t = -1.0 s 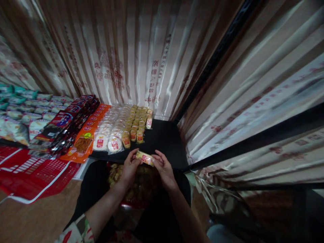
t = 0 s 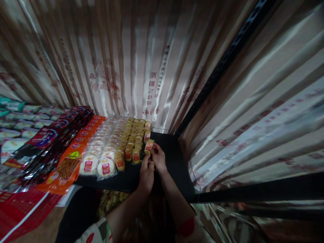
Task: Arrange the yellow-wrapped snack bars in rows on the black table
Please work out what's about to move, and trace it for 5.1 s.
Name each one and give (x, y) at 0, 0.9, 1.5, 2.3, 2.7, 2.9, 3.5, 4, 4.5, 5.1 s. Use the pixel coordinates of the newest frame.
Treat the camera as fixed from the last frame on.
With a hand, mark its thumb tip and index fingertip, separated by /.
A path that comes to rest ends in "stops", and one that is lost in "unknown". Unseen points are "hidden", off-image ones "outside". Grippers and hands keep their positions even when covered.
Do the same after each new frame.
yellow-wrapped snack bar: (149, 146) (146, 139) (145, 142) (145, 142) (145, 142) (145, 142) (145, 142) (145, 142) hidden hidden
yellow-wrapped snack bar: hidden hidden hidden hidden hidden (129, 211) (145, 192) (153, 167) (148, 147) (146, 147)
left hand: (151, 162)/(151, 155) (149, 150)/(147, 144) (145, 181)/(149, 176) unknown
right hand: (150, 148)/(151, 143) (148, 142)/(149, 140) (148, 162)/(146, 158) unknown

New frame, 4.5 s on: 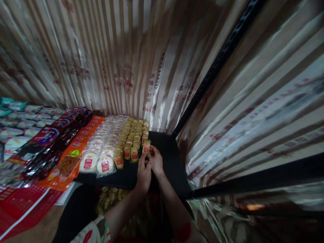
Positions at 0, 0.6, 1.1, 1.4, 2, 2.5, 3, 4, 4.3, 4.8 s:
yellow-wrapped snack bar: hidden hidden hidden hidden hidden hidden hidden (141, 190) (149, 172) (144, 150)
left hand: (149, 163)/(148, 155) (147, 155)/(147, 149) (147, 155)/(148, 150) (144, 166)/(147, 163) (115, 211)/(118, 202) (103, 205)/(106, 195) (110, 208)/(110, 202) (141, 192)/(146, 185) (148, 170)/(150, 158) (144, 170)/(146, 156)
right hand: (148, 152)/(149, 147) (147, 150)/(147, 143) (148, 152)/(148, 145) (147, 164)/(146, 155) (120, 207)/(112, 202) (108, 206)/(103, 202) (117, 203)/(115, 198) (142, 202)/(138, 191) (150, 177)/(148, 173) (146, 153)/(146, 151)

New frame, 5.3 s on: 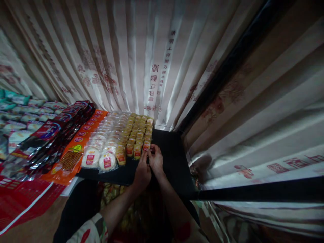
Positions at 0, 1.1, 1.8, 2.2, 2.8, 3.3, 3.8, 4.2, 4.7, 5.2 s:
yellow-wrapped snack bar: hidden hidden hidden (119, 204) (140, 190) (149, 162) (146, 151) (145, 150) (144, 153) (144, 153)
left hand: (147, 166)/(147, 152) (111, 208)/(116, 197) (109, 212)/(113, 201) (113, 214)/(115, 200) (133, 196)/(138, 178) (145, 169)/(148, 160) (143, 172)/(149, 162) (142, 172)/(147, 159) (127, 204)/(133, 200) (116, 222)/(122, 216)
right hand: (148, 150)/(149, 147) (119, 202)/(115, 200) (121, 202)/(118, 198) (127, 204)/(127, 199) (144, 193)/(143, 178) (150, 164)/(150, 158) (148, 155)/(150, 149) (147, 155)/(148, 153) (141, 182)/(140, 176) (122, 228)/(123, 216)

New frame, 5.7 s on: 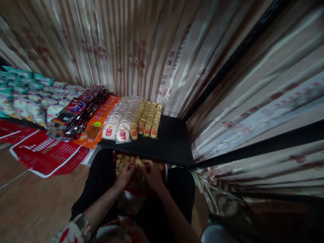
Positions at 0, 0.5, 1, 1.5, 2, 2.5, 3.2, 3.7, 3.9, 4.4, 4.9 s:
yellow-wrapped snack bar: (140, 164) (144, 158) (144, 154) (154, 149) (154, 135) stops
yellow-wrapped snack bar: hidden hidden hidden hidden hidden hidden hidden hidden hidden (153, 163) (161, 158)
left hand: (134, 166)/(135, 164) (141, 155)/(140, 155) (140, 152)/(139, 151) (150, 154)/(147, 150) (152, 149)/(155, 142) (150, 146)/(154, 138) (145, 169)/(149, 168) (153, 188)/(155, 182) (153, 178)/(154, 175) (152, 159)/(154, 157) (161, 152)/(157, 151)
right hand: (142, 168)/(143, 163) (147, 165)/(145, 159) (150, 163)/(151, 155) (158, 148)/(160, 142) (157, 136)/(156, 129) (156, 137)/(157, 132) (149, 167)/(146, 166) (155, 183)/(151, 181) (156, 182)/(153, 175) (152, 166)/(153, 163) (167, 154)/(158, 155)

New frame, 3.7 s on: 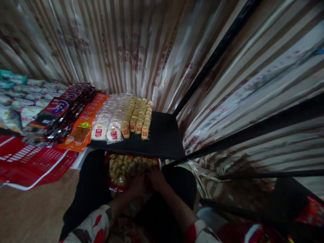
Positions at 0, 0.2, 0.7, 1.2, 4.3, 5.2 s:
yellow-wrapped snack bar: hidden hidden (146, 160) (154, 154) (154, 109) (154, 109)
left hand: (148, 183)/(150, 177) (147, 175)/(149, 171) (145, 156)/(146, 154) (153, 149)/(149, 148) (166, 147)/(167, 140) (149, 165)/(150, 165)
right hand: (150, 178)/(146, 177) (150, 177)/(147, 171) (146, 163)/(146, 159) (160, 149)/(151, 151) (161, 142)/(158, 137) (151, 169)/(147, 162)

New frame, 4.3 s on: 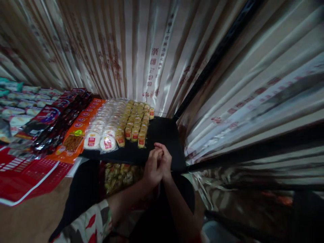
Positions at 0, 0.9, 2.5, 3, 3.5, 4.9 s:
yellow-wrapped snack bar: hidden hidden (158, 129) (154, 115) (153, 115) (152, 116)
left hand: (163, 159)/(164, 150) (147, 175)/(148, 175) unknown
right hand: (158, 152)/(155, 145) (148, 180)/(145, 171) (160, 132)/(160, 131) (156, 117)/(156, 116) (155, 116)/(155, 117) (158, 150)/(154, 144)

